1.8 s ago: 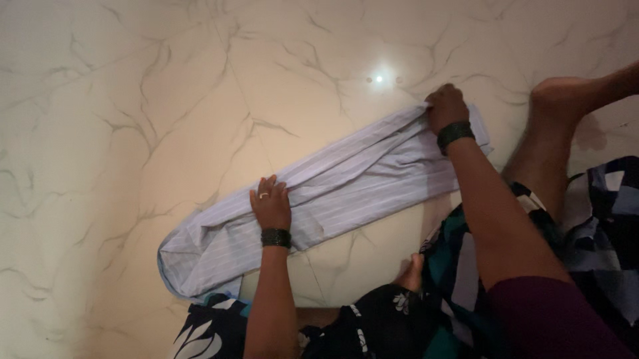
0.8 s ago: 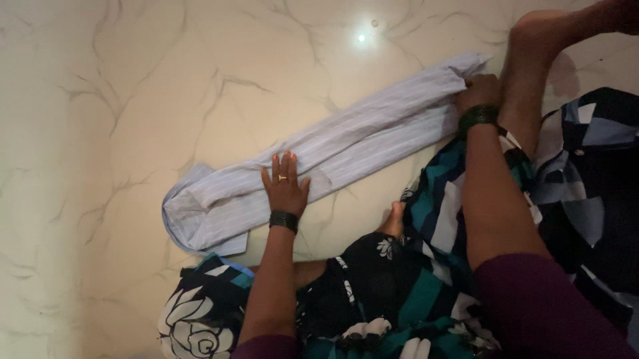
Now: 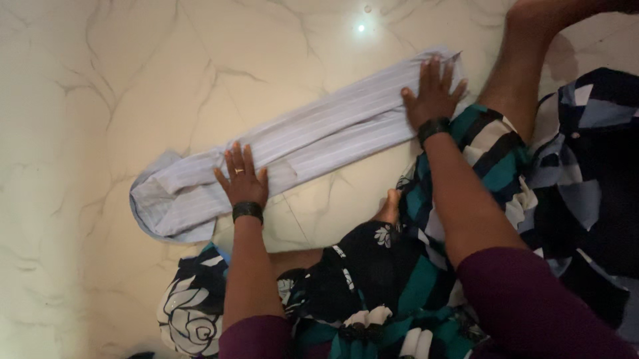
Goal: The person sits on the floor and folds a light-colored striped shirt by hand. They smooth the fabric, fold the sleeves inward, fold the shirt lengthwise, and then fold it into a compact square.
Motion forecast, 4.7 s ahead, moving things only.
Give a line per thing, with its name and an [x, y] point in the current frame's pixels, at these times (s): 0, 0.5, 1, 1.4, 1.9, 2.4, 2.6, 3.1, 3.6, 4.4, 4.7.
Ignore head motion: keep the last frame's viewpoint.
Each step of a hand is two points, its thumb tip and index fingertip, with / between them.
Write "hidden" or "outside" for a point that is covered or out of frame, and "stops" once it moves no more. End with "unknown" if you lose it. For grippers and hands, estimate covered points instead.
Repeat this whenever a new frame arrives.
light-colored striped shirt: [298, 146] [296, 143] [290, 155] [291, 158] [291, 152] [248, 170] [228, 177] [223, 171] [230, 170] [264, 161] [263, 166]
left hand: [265, 170]/[246, 146] [307, 162]/[284, 132] [393, 139]/[385, 105] [385, 146]/[375, 114] [385, 143]/[377, 109] [302, 127]/[325, 111] [255, 155]/[281, 138] [243, 155]/[214, 156] [289, 158]/[269, 136] [314, 149]/[300, 123] [308, 160]/[294, 134]
right hand: [405, 89]/[427, 64] [424, 85]/[442, 60] [423, 89]/[443, 66] [413, 88]/[450, 68] [428, 77]/[434, 82] [331, 108]/[336, 103] [291, 142]/[290, 121] [301, 143]/[296, 126] [295, 165]/[289, 135] [334, 127]/[335, 107] [309, 158]/[303, 127]

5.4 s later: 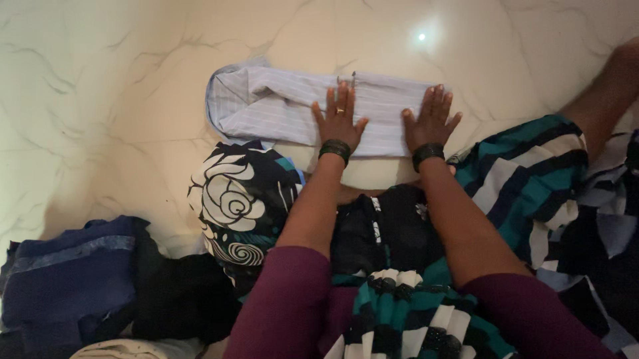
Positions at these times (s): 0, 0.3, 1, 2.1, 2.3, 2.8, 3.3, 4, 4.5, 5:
light-colored striped shirt: [326, 110] [329, 112] [328, 111] [323, 108] [320, 108] [319, 103] [346, 103] [302, 108] [306, 102] [306, 101]
left hand: [366, 118]/[351, 86] [393, 124]/[397, 93] [375, 124]/[358, 90] [370, 125]/[357, 91] [363, 108]/[342, 78] [373, 123]/[359, 91] [368, 101]/[366, 84] [250, 83]/[252, 91] [274, 94]/[253, 71] [253, 104]/[238, 86]
right hand: [406, 113]/[432, 89] [403, 115]/[426, 88] [415, 113]/[444, 91] [403, 117]/[419, 91] [441, 104]/[467, 93] [426, 112]/[427, 110] [431, 94]/[426, 87] [348, 93]/[343, 91] [307, 175]/[299, 159] [333, 152]/[340, 136]

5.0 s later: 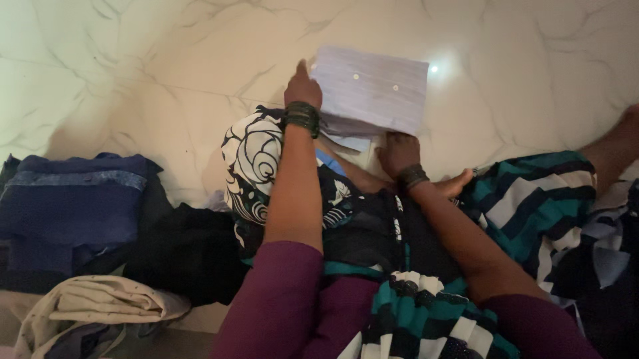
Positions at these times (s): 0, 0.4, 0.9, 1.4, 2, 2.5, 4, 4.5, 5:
light-colored striped shirt: [367, 93] [370, 92] [390, 100] [407, 101] [409, 108] [407, 113] [411, 119] stops
left hand: [315, 81]/[305, 60] [362, 106]/[353, 79] [383, 137]/[380, 92] [425, 109]/[433, 76] [415, 115]/[415, 81] [402, 94]/[400, 65] [410, 110]/[392, 76] [410, 99]/[406, 62] [415, 105]/[401, 73]
right hand: [378, 150]/[388, 136] [406, 123]/[411, 109] [404, 147]/[415, 118] [440, 111]/[454, 92] [413, 122]/[431, 92] [422, 139]/[442, 114] [407, 129]/[424, 95] [414, 144]/[440, 122] [411, 107]/[432, 77]

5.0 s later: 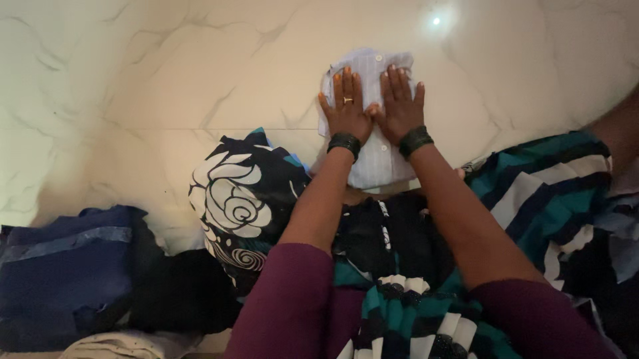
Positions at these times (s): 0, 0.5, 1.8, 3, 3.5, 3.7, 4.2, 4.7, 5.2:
light-colored striped shirt: [372, 118] [377, 121] [382, 116] [383, 138] [383, 123] [387, 126] [382, 125] [399, 118] [387, 110]
left hand: [374, 104]/[354, 74] [373, 109]/[363, 72] [373, 108]/[358, 76] [382, 136]/[374, 98] [379, 133]/[366, 99] [365, 122]/[345, 89] [375, 140]/[376, 110] [370, 126]/[368, 91] [375, 134]/[373, 105]
right hand: [371, 107]/[385, 73] [397, 127]/[424, 101] [390, 119]/[423, 91] [388, 122]/[398, 90] [406, 124]/[423, 104] [423, 124]/[428, 127] [372, 134]/[383, 105] [407, 119]/[440, 99] [377, 132]/[387, 102]

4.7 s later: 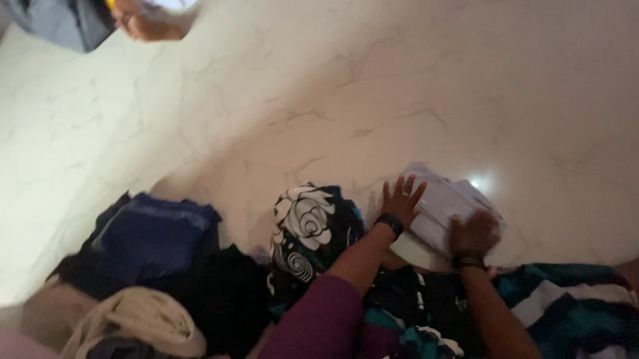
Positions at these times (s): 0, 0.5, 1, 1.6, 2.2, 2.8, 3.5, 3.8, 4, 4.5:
light-colored striped shirt: [446, 211] [437, 202] [446, 200] [415, 198] [417, 193] [415, 202] [466, 158] [431, 182] [431, 186] [430, 192]
left hand: [419, 211]/[424, 183] [422, 219]/[425, 196] [417, 208]/[413, 177] [416, 203]/[412, 174] [384, 169]/[361, 156] [395, 182]/[381, 183] [394, 143]/[401, 138] [387, 149]/[375, 138] [429, 174]/[420, 147] [423, 197]/[426, 170]
right hand: [453, 215]/[486, 206] [423, 219]/[437, 197] [441, 214]/[476, 202] [410, 201]/[425, 178] [451, 205]/[487, 198] [446, 205]/[440, 210] [467, 203]/[467, 179] [460, 206]/[463, 194] [496, 182]/[499, 170] [441, 199]/[461, 179]

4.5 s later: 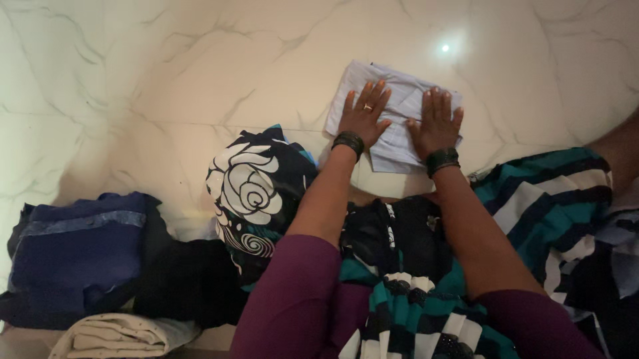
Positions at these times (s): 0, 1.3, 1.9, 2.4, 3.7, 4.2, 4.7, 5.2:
left hand: [388, 123]/[387, 89] [384, 114]/[378, 89] [386, 152]/[390, 136] [381, 125]/[385, 118] [389, 118]/[381, 82] [379, 117]/[368, 85] [395, 123]/[394, 90] [391, 128]/[385, 95]
right hand: [409, 121]/[429, 92] [444, 120]/[469, 104] [410, 152]/[409, 146] [442, 134]/[440, 128] [448, 114]/[475, 101] [394, 129]/[412, 97] [398, 123]/[422, 95] [415, 128]/[442, 104]

